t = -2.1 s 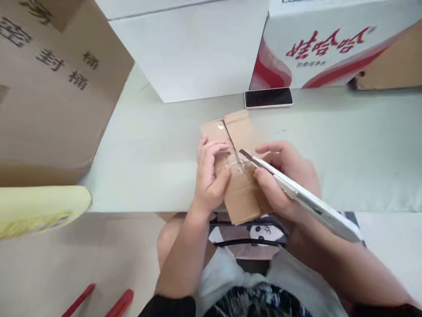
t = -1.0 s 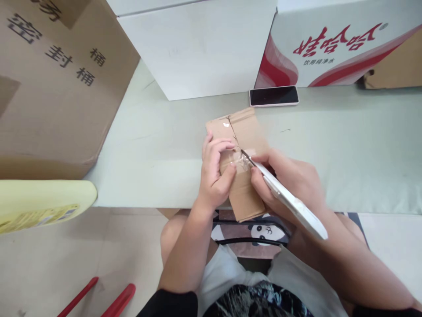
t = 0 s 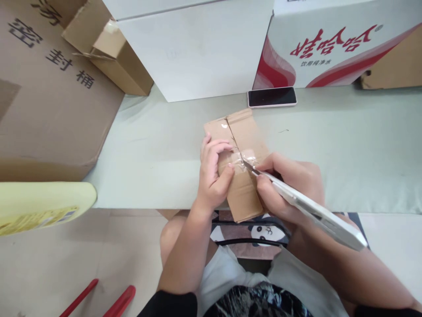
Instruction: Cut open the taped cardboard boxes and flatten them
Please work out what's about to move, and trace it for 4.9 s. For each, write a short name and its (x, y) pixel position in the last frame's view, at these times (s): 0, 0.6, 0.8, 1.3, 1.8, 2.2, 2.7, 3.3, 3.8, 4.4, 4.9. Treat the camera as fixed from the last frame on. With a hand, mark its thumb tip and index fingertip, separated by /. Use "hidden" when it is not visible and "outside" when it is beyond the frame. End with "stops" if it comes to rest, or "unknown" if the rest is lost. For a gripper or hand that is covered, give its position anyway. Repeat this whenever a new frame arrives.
white utility knife: (305, 205) (297, 205) (295, 205) (301, 209) (311, 211) (318, 215) (325, 218) (330, 221) (328, 221) (324, 220) (306, 214)
right hand: (263, 177)/(260, 180) (258, 178)/(256, 180) (256, 178)/(254, 179) (259, 178)/(258, 183) (266, 179)/(267, 186) (269, 183)/(273, 190) (273, 182)/(275, 190) (274, 186)/(274, 191) (274, 184)/(275, 192) (272, 184)/(276, 193) (261, 183)/(263, 191)

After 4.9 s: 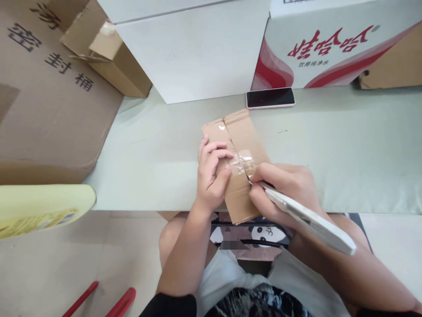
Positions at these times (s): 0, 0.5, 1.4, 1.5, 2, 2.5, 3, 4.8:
small brown cardboard box: (237, 166) (240, 165) (233, 157) (232, 157) (234, 157) (239, 156) (244, 152) (234, 131)
white utility knife: (303, 216) (315, 210) (284, 193) (282, 194) (281, 196) (304, 188) (323, 180) (295, 157)
left hand: (232, 165)/(233, 160) (230, 166)/(230, 151) (215, 159)/(213, 146) (214, 159)/(212, 147) (216, 158)/(222, 148) (223, 159)/(225, 150) (233, 178)/(241, 165) (197, 151)/(205, 150)
right hand: (259, 184)/(261, 193) (278, 184)/(283, 184) (245, 202)/(258, 182) (244, 204)/(255, 184) (247, 198)/(255, 182) (266, 175)/(272, 175) (282, 161)/(292, 159) (268, 157)/(285, 146)

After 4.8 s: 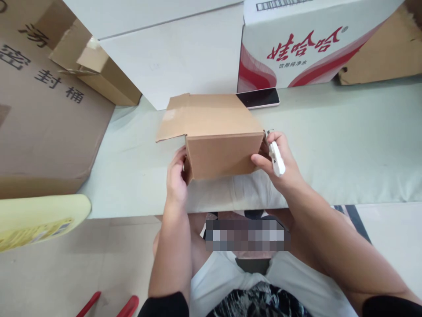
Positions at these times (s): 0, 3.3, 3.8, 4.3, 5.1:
small brown cardboard box: (218, 135) (247, 216) (223, 178) (205, 149) (207, 136)
white utility knife: (275, 156) hidden hidden (313, 149) (318, 145)
right hand: (250, 157)/(267, 146) (263, 179)/(289, 166) unknown

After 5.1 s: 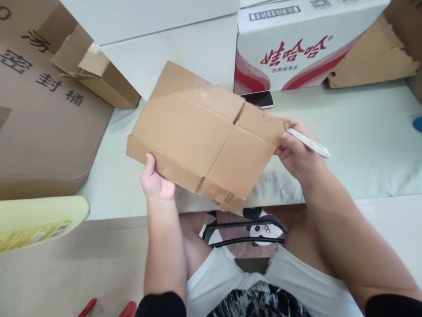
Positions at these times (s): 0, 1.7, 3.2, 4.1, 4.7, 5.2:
small brown cardboard box: (204, 137) (376, 55) stops
small brown cardboard box: (99, 73) (99, 73) hidden (116, 134) (238, 144) (248, 146)
white utility knife: (308, 143) outside (237, 174) (263, 168) (342, 150) (318, 175)
left hand: (149, 149)/(157, 145) (166, 145)/(184, 146) unknown
right hand: (275, 137)/(277, 126) (397, 80)/(417, 78) (234, 172)/(229, 169) (253, 168)/(255, 160) (322, 127)/(309, 128) (287, 161)/(293, 159)

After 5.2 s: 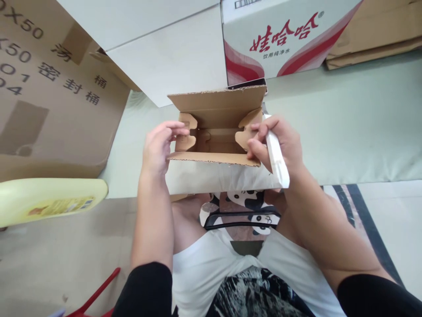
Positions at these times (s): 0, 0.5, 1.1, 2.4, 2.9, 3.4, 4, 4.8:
small brown cardboard box: (219, 129) (212, 108) (201, 122) (196, 104) (216, 91) (229, 114) (224, 119) (226, 129)
white utility knife: (275, 151) (281, 129) (273, 126) (260, 138) (264, 137) (264, 143) (286, 137) (300, 147)
left hand: (168, 126)/(180, 126) (185, 129)/(181, 119) (191, 141)/(164, 107) (159, 134)/(168, 125) (199, 129)/(210, 130) (214, 140)/(214, 139) (226, 159)/(233, 140) (233, 161)/(243, 139)
right hand: (245, 139)/(257, 140) (251, 131)/(274, 119) (248, 133)/(269, 117) (240, 134)/(248, 130) (236, 149)/(250, 133) (240, 149)/(251, 137) (257, 127)/(275, 126) (251, 135)/(256, 138)

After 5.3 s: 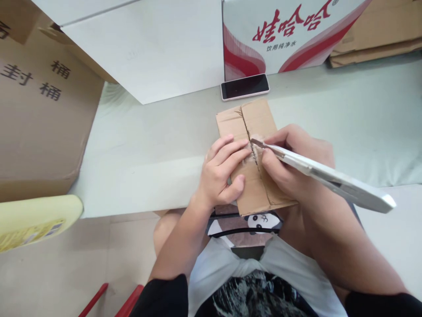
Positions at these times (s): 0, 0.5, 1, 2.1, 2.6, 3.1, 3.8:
small brown cardboard box: (256, 158) (256, 159) (256, 159) (257, 159) (222, 142) (210, 142) (215, 126)
white utility knife: (323, 174) (319, 173) (342, 172) (352, 173) (351, 153) (317, 149) (298, 152)
left hand: (244, 177)/(254, 152) (244, 178)/(253, 153) (244, 178)/(253, 152) (243, 179)/(251, 152) (197, 149)/(196, 132) (179, 140)/(172, 130) (173, 142)/(172, 135)
right hand: (264, 149)/(265, 150) (262, 151)/(260, 151) (269, 160)/(269, 163) (295, 165)/(295, 170) (305, 122)/(310, 119) (283, 125)/(287, 120) (269, 136)/(281, 133)

